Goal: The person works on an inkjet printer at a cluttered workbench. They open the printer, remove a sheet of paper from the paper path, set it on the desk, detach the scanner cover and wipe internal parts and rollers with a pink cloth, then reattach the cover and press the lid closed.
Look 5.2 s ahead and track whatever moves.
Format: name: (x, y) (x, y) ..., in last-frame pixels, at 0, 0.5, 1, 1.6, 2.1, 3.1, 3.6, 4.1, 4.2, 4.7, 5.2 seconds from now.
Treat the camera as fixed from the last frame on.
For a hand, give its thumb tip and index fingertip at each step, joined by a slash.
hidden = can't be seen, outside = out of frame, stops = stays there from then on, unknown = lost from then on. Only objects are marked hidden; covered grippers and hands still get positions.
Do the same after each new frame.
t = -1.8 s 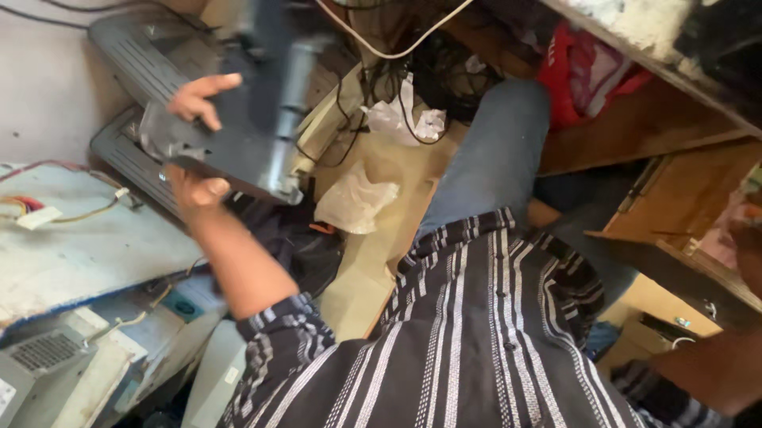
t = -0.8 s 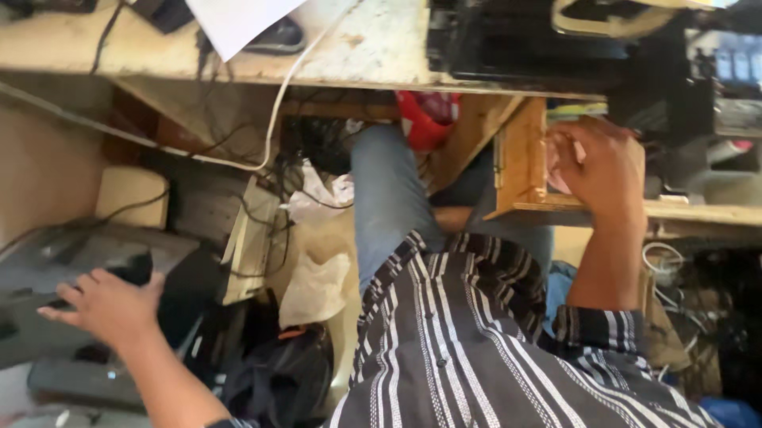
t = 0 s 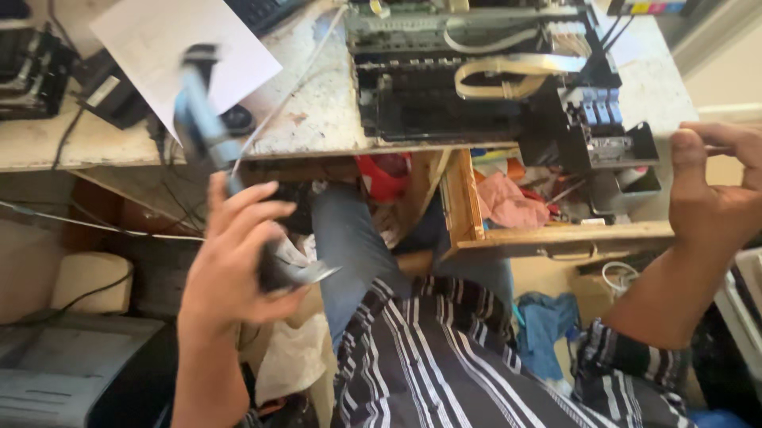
dark plastic printer side cover: (232, 172) (247, 95) (276, 79) stops
inkjet printer: (500, 77) (500, 77) (504, 67) (509, 72) (510, 41) (513, 35) (518, 39) (514, 36) (518, 29) (526, 33) (537, 18)
white cable: (185, 238) (185, 238) (185, 238) (185, 238) (185, 238) (185, 238) (185, 238) (185, 238) (185, 238) (185, 238) (226, 233)
left hand: (302, 282)/(275, 240) (310, 193)/(308, 138) (307, 41)/outside (286, 67)/(277, 57) outside outside (416, 106)/(371, 51) (448, 122)/(393, 59) (467, 127)/(405, 64) (440, 137)/(405, 94) (342, 13)/(359, 5)
right hand: (679, 147)/(685, 135) (615, 47)/(610, 37) (623, 47)/(608, 54) (643, 52)/(623, 55) (624, 48)/(609, 54) (613, 43)/(600, 44) (705, 66)/(665, 37) (701, 135)/(643, 95) (716, 125)/(655, 83) (750, 130)/(729, 103) (467, 115)/(485, 73)

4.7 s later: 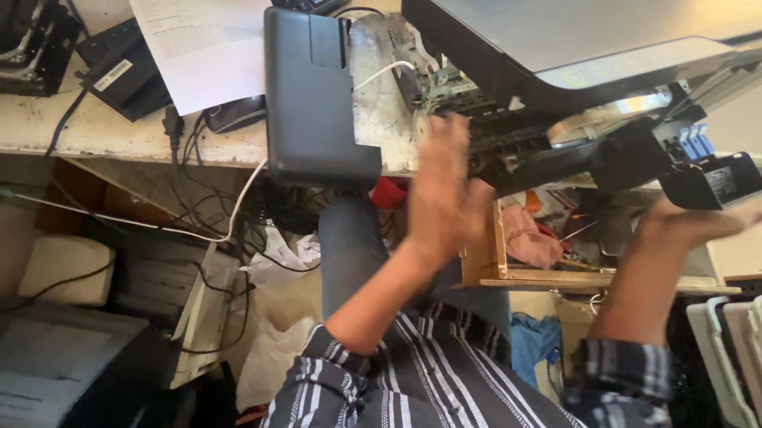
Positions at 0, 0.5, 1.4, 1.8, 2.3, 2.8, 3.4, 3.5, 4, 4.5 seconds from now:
dark plastic printer side cover: (312, 101) (312, 101) (312, 101) (312, 101) (312, 101) (312, 101) (296, 128) (298, 123) (337, 272) (401, 287)
inkjet printer: (583, 83) (613, 79) (612, 88) (605, 84) (606, 78) (591, 91) (594, 109) (600, 105) (574, 130) (576, 158)
white cable: (227, 238) (233, 245) (245, 237) (245, 234) (244, 233) (236, 247) stops
left hand: (482, 177)/(453, 129) (385, 25)/(402, 19) (402, 7)/(405, 22) outside/(405, 11) outside/(402, 4) (370, 30)/(320, 19) (324, 118)/(282, 65) (320, 116)/(279, 69) (312, 281)/(298, 207) (367, 296)/(401, 236)
right hand: outside/(752, 171) (520, 163)/(544, 123) (507, 170)/(495, 147) (505, 171)/(495, 150) (505, 170)/(494, 149) (488, 180)/(491, 152) (483, 164)/(494, 149) (481, 165)/(487, 157) (509, 191)/(505, 183) (568, 244)/(541, 225)

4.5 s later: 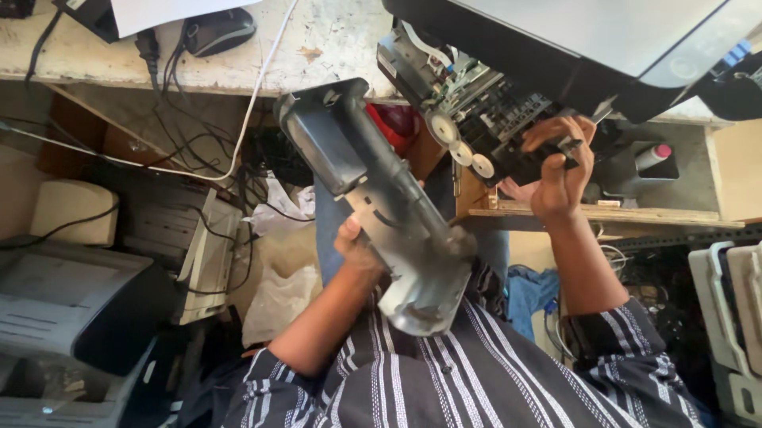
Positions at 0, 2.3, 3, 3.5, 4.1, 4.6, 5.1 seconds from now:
pink cloth: (518, 190) (534, 194) (606, 163) (562, 153) (566, 150) stops
dark plastic printer side cover: (379, 202) (327, 81) stops
inkjet printer: (571, 65) (551, 73) stops
left hand: (350, 219)/(389, 165) (144, 11)/(164, 1) (478, 199)/(462, 172) (478, 194)/(467, 177) (478, 192)/(471, 185) (486, 189)/(477, 185) (482, 188)/(479, 179)
right hand: (555, 157)/(532, 146) (563, 189)/(573, 182) (623, 140)/(624, 146) (471, 128)/(476, 127) (452, 132)/(482, 107) (457, 126)/(484, 108) (457, 124)/(488, 106)

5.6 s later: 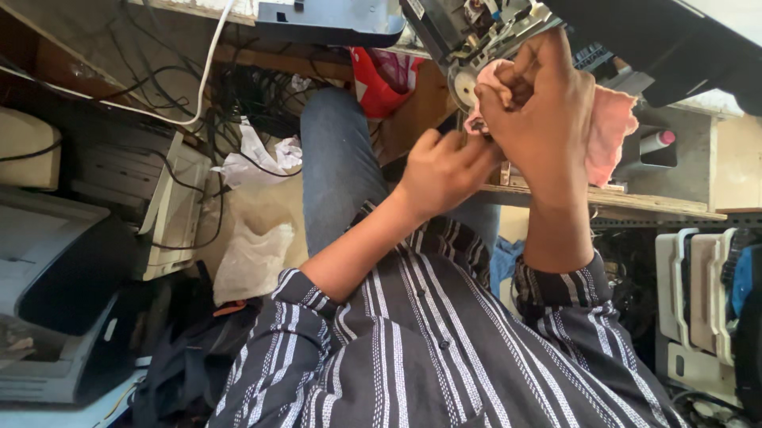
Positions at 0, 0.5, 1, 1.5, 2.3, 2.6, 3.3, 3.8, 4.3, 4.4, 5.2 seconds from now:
pink cloth: (604, 128) (604, 125) (602, 126) (603, 125) (607, 132) (564, 80) (605, 208) (503, 142) (511, 128) (606, 163) (488, 138)
left hand: (495, 163)/(489, 154) (494, 156)/(485, 148) (494, 157)/(492, 150) (502, 157)/(487, 142) (496, 173)/(498, 155) (497, 149)/(492, 109) (511, 155)/(505, 114) (487, 156)/(478, 142) (497, 158)/(490, 132) (499, 155)/(493, 125) (495, 151)/(474, 146)
right hand: (482, 83)/(519, 65) (481, 82)/(519, 74) (482, 89)/(522, 70) (484, 89)/(524, 68) (534, 52)/(545, 57) (556, 74)/(556, 29) (629, 177)/(648, 182) (537, 85)/(538, 72) (573, 189)/(608, 104) (630, 198)/(706, 123) (511, 110)/(502, 80)

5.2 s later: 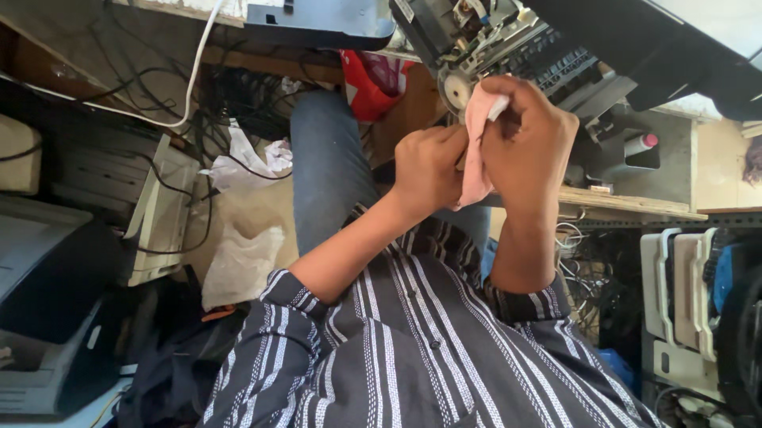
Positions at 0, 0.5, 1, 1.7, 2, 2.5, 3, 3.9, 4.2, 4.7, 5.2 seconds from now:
pink cloth: (477, 143) (469, 157) (467, 158) (468, 150) (465, 161) (445, 181) (431, 144) (438, 112) (440, 114) (431, 127) (432, 116)
left hand: (484, 156)/(464, 150) (464, 181)/(461, 174) (457, 178)/(457, 171) (444, 160)/(437, 137) (445, 154)/(440, 138) (435, 149)/(434, 141) (438, 91)/(433, 97) (434, 66)/(426, 79) (435, 65)/(424, 80) (443, 82)/(420, 95) (436, 65)/(414, 91)
right hand: (499, 115)/(490, 85) (472, 98)/(482, 77) (473, 98)/(479, 73) (523, 180)/(508, 135) (481, 159)/(509, 118) (461, 170)/(470, 150) (460, 103)/(480, 112) (461, 76)/(483, 96) (463, 74)/(489, 103) (465, 76)/(496, 109) (462, 67)/(486, 103)

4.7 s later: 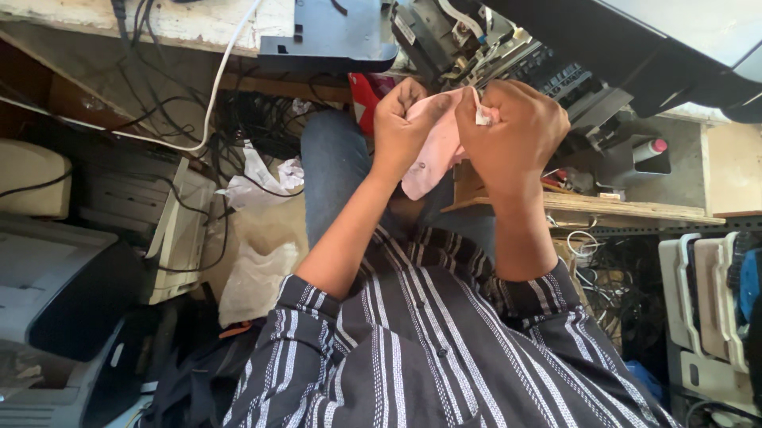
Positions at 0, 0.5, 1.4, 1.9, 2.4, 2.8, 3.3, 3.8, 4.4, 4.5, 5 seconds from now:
pink cloth: (436, 140) (436, 129) (442, 127) (445, 124) (452, 125) (455, 124) (450, 126) stops
left hand: (445, 97)/(424, 110) (438, 81)/(418, 107) (431, 77)/(408, 108) (431, 72)/(405, 104) (440, 77)/(412, 106) (440, 78)/(412, 108) (438, 81)/(409, 110) (434, 87)/(413, 116) (431, 89)/(413, 119) (428, 86)/(411, 118) (428, 94)/(413, 124)
right hand: (466, 90)/(497, 120) (463, 82)/(487, 115) (463, 84)/(488, 117) (461, 86)/(492, 114) (489, 104)/(501, 121) (485, 123)/(476, 96) (470, 115)/(480, 111) (463, 101)/(479, 103) (468, 106)/(480, 105) (468, 107)/(482, 107) (473, 105)/(476, 102)

